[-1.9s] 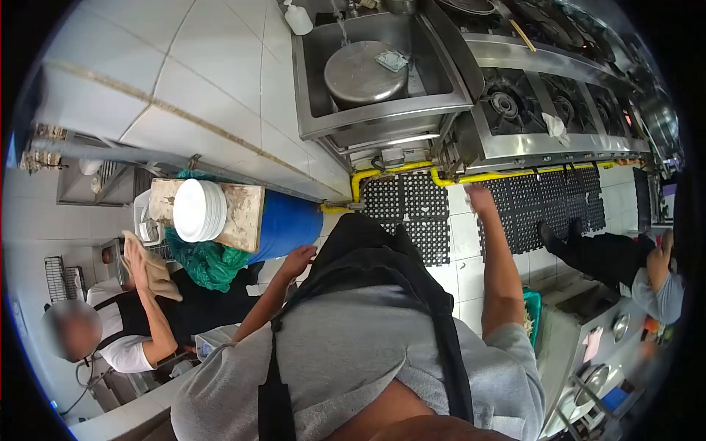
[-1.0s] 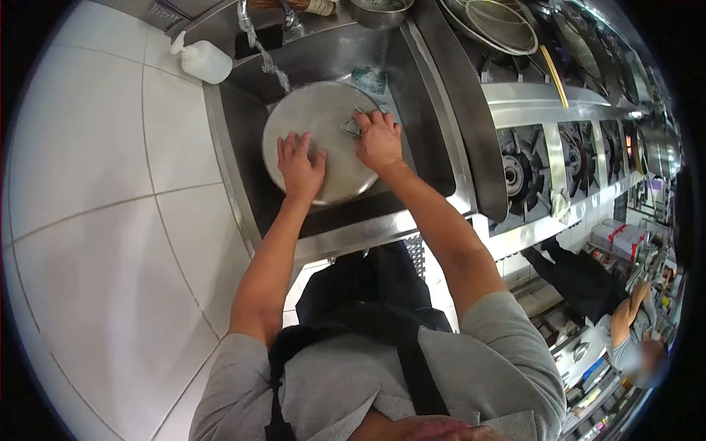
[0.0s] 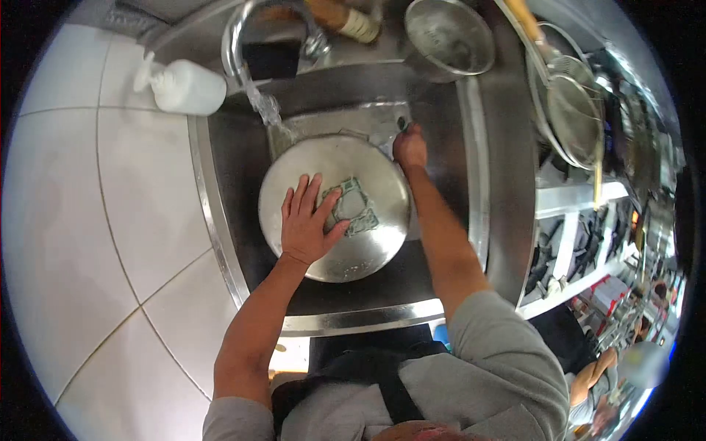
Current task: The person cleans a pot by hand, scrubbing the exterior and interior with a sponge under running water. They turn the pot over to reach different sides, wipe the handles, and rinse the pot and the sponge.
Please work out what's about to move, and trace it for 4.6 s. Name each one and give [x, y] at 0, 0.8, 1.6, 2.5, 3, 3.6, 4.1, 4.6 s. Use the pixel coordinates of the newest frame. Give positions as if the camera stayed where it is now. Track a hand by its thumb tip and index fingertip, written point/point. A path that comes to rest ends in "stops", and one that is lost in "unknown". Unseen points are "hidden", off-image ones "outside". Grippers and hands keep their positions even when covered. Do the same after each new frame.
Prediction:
large steel pot: [334, 207] [329, 211] [321, 216] [322, 232] [322, 232] [325, 201] [329, 180] [330, 190]
gray-green scouring pad: [350, 206] [350, 206] [350, 206] [347, 215] [374, 225] hidden hidden [351, 208]
black abrasive pad: [270, 60] [270, 60] [257, 62] [266, 212] [347, 205] [397, 109] [437, 36] [346, 187]
teal green sponge: [402, 126] [432, 35] [439, 44] [439, 44] [439, 44] hidden hidden hidden
left hand: [346, 222]/[337, 190] [342, 225]/[334, 192] [341, 225]/[331, 193] [252, 236]/[251, 233] [324, 236]/[323, 227] [316, 207]/[269, 193] [320, 183]/[273, 162] [319, 101]/[310, 65]
right hand: [401, 134]/[410, 127] [429, 42]/[439, 39] [275, 87]/[263, 67] [342, 219]/[361, 190] [337, 229]/[344, 201] [444, 35]/[441, 23] [443, 27]/[442, 7] [367, 221]/[357, 196]

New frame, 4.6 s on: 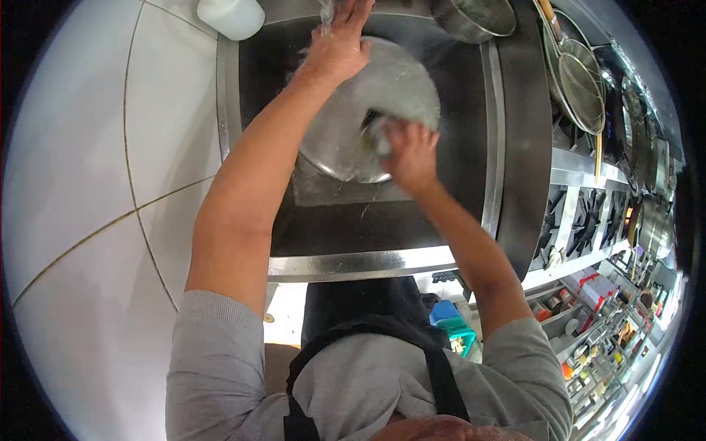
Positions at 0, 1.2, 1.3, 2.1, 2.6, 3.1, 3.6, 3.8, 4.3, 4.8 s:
large steel pot: [366, 110] [356, 113] [357, 113] [361, 112] [364, 111] [372, 107] [370, 112] [376, 115] [380, 129] [378, 128]
gray-green scouring pad: [378, 139] [347, 154] [387, 57] [290, 82] [345, 141] [382, 155] [426, 77] [438, 116] [430, 114] [429, 121]
black abrasive pad: [373, 121] [330, 140] [330, 129] [331, 74] [348, 128] [380, 137] hidden hidden hidden hidden
left hand: [368, 28]/outside [304, 165]/[341, 149] unknown
right hand: [392, 153]/[387, 125] [359, 150]/[341, 131] [385, 82]/[385, 65] [305, 109]/[288, 89] [353, 138]/[337, 113] [387, 149]/[381, 118] [420, 98]/[435, 83] [427, 112]/[445, 101] [420, 117]/[434, 98] [417, 125]/[433, 108]

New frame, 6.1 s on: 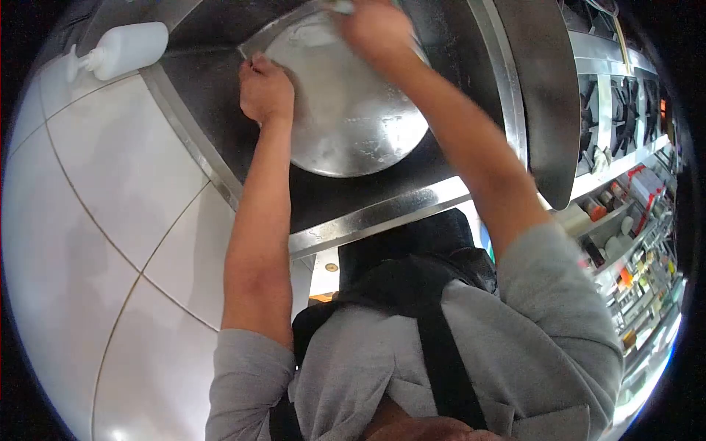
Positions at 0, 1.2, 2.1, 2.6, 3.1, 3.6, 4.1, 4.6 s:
large steel pot: [344, 93] [333, 93] [329, 93] [339, 99] [348, 96] [349, 99] [341, 98] [359, 91]
gray-green scouring pad: [341, 7] [405, 62] hidden hidden [260, 81] [258, 147] [357, 99] [430, 29]
black abrasive pad: hidden hidden hidden hidden [306, 53] [294, 119] [348, 103] [415, 24]
left hand: [268, 56]/[258, 61] [272, 64]/[252, 59] [258, 98]/[237, 108] [257, 87]/[257, 98] [233, 103]/[254, 92] [246, 136]/[262, 119] [281, 120]/[295, 115] [283, 124]/[293, 130]
right hand: [340, 27]/[350, 14] [400, 75]/[411, 53] [319, 12]/[326, 2] [305, 16]/[314, 14] [274, 79]/[261, 61] [282, 155]/[251, 148] [371, 106]/[346, 79] [436, 41]/[431, 20]

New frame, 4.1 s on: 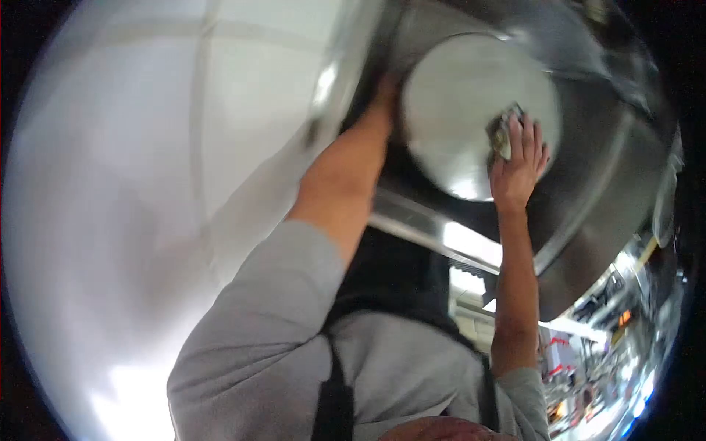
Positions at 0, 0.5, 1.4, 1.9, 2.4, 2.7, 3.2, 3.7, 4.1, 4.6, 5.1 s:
large steel pot: [477, 116] [497, 127] [509, 107] [540, 134] [508, 122] [495, 117] [490, 128] [493, 123] [485, 127] stops
gray-green scouring pad: [505, 135] [577, 149] [622, 134] [611, 103] [596, 72] [585, 54] [457, 24] [437, 87] [537, 112] [519, 66] [522, 82]
black abrasive pad: [496, 129] [573, 137] [619, 123] hidden hidden hidden [452, 32] [497, 111] [531, 105] [524, 91] [516, 77]
left hand: [399, 76]/[408, 83] [407, 81]/[408, 94] [420, 48]/[421, 75] [537, 134]/[507, 154] [469, 144]/[441, 140] [423, 100]/[406, 117] [418, 83]/[408, 116] [411, 101]/[406, 130] [411, 100]/[404, 133] stops
right hand: [505, 148]/[517, 117] [573, 158]/[582, 145] [613, 129]/[617, 117] [637, 75]/[641, 76] unknown

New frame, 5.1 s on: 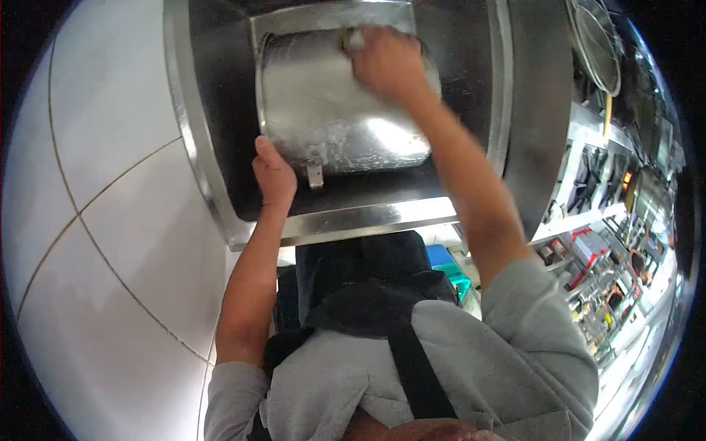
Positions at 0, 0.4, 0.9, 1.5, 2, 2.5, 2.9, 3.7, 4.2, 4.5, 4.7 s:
large steel pot: [345, 101] [349, 98] [338, 105] [345, 106] [346, 109] [349, 103] [364, 115] [339, 106] [338, 105] [315, 100] [301, 101]
gray-green scouring pad: [354, 41] [335, 55] [309, 78] [275, 111] [276, 122] [337, 129] [415, 41] [349, 30] [322, 95] [317, 20] hidden
black abrasive pad: [345, 41] [380, 26] [272, 33] [332, 89] [337, 105] [393, 126] hidden hidden [315, 79] [312, 26] hidden
left hand: [260, 137]/[277, 162] [257, 136]/[276, 157] [262, 136]/[277, 162] [259, 135]/[278, 154] [258, 141]/[281, 152] [260, 138]/[277, 139] [280, 70]/[284, 83] [257, 65]/[251, 80] [253, 71]/[253, 87] [246, 95]/[250, 108] [239, 98]/[247, 108]
right hand: [359, 52]/[366, 29] [376, 18]/[374, 25] [272, 33]/[279, 26] [276, 119]/[263, 90] [289, 135]/[269, 114] [336, 141]/[337, 114] [409, 52]/[405, 51] [350, 36]/[358, 31] [327, 106]/[320, 77] [323, 34]/[322, 29] [274, 33]/[281, 31]

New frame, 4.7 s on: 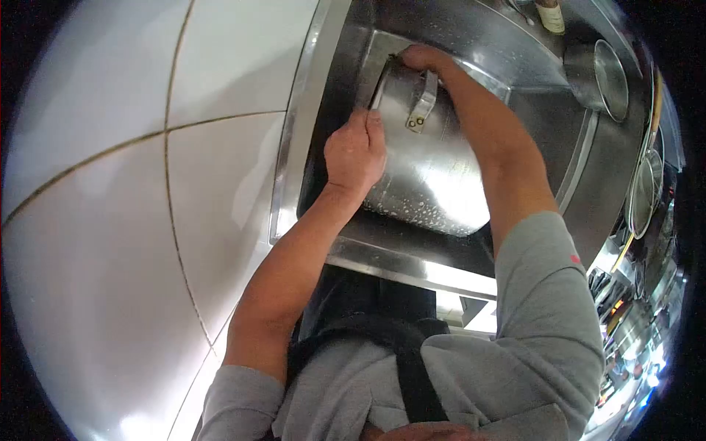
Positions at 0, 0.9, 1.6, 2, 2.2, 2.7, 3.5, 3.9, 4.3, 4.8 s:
large steel pot: [425, 149] [420, 165] [409, 178] [437, 177] [431, 172] [421, 172] [420, 172] [421, 175] [424, 170] [438, 163]
gray-green scouring pad: hidden hidden hidden [383, 138] [463, 129] [448, 87] [443, 97] [448, 105] [459, 105] [433, 64]
black abrasive pad: hidden hidden hidden hidden [456, 130] [436, 83] [430, 99] [434, 102] [443, 91] [440, 83]
left hand: [374, 113]/[369, 124] [366, 120]/[368, 129] [369, 124]/[368, 135] [359, 123]/[362, 132] [360, 122]/[362, 130] [362, 127]/[363, 135] [375, 130]/[364, 144] [381, 132]/[368, 148] [376, 128]/[365, 142] [382, 130]/[370, 146]
right hand: [399, 61]/[403, 61] [374, 42]/[385, 40] [384, 74]/[388, 71] [398, 154]/[400, 138] [472, 134]/[474, 124] [442, 92]/[444, 68] [453, 113]/[425, 104] [454, 117]/[428, 108] [450, 107]/[438, 91] [426, 69]/[435, 69]

